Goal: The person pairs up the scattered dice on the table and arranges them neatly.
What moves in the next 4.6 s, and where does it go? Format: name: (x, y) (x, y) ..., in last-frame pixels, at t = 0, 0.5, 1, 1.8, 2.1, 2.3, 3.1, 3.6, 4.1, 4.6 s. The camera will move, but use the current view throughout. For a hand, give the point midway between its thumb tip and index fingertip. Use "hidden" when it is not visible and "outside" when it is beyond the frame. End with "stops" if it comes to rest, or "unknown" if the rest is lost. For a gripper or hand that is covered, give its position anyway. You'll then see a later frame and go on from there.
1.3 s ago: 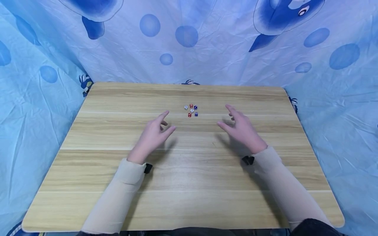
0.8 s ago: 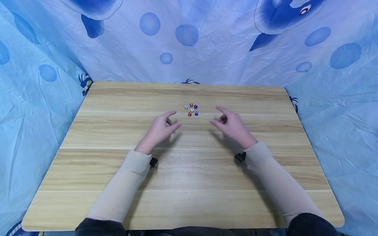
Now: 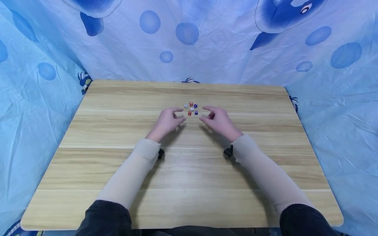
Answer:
red die: (190, 113) (190, 113) (190, 113) (190, 114) (190, 114) (191, 116) (193, 124) stops
left hand: (181, 114) (183, 114) (186, 114) (187, 115) (187, 116) (187, 118) (189, 127) stops
right hand: (198, 113) (194, 115) (193, 119) (194, 119) (193, 119) (193, 119) (190, 123) stops

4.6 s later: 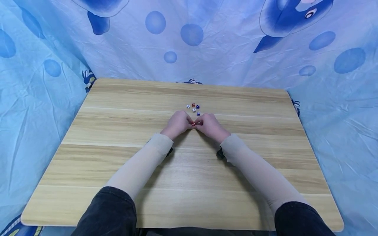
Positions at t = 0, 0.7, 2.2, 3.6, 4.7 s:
right hand: (190, 126) (190, 126) (195, 116) (189, 106) (189, 107)

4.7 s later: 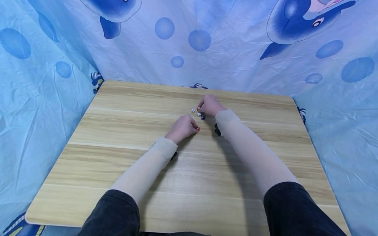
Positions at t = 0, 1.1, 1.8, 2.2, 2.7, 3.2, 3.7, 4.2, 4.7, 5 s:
red die: (198, 109) (203, 124) (202, 128) stops
left hand: (195, 131) (196, 131) (195, 131) (196, 131) (196, 130) (195, 130) (195, 121) (200, 118) stops
right hand: (195, 111) (199, 127) stops

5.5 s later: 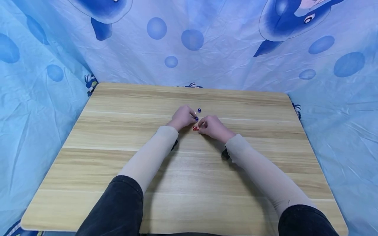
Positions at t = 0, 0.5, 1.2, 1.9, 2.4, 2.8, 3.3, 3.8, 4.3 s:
blue die: (199, 110) (199, 110) (199, 110) (199, 110) (199, 110) (198, 110) (199, 112) (199, 118) (198, 119)
right hand: (194, 130) (195, 130) (195, 130) (199, 114) (196, 111) (195, 112) (195, 114) (195, 120) (194, 120)

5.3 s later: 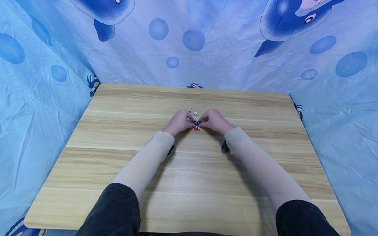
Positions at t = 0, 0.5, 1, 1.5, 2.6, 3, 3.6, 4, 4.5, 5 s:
white die: (190, 110) (190, 110) (190, 110) (190, 110) (190, 110) (190, 110) (191, 112) (193, 117) stops
left hand: (192, 125) (192, 125) (192, 124) (186, 116) (187, 111) (187, 111) (188, 114) (190, 118) stops

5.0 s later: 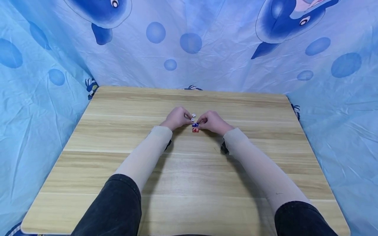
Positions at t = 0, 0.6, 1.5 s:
right hand: (194, 126) (196, 117) (192, 118)

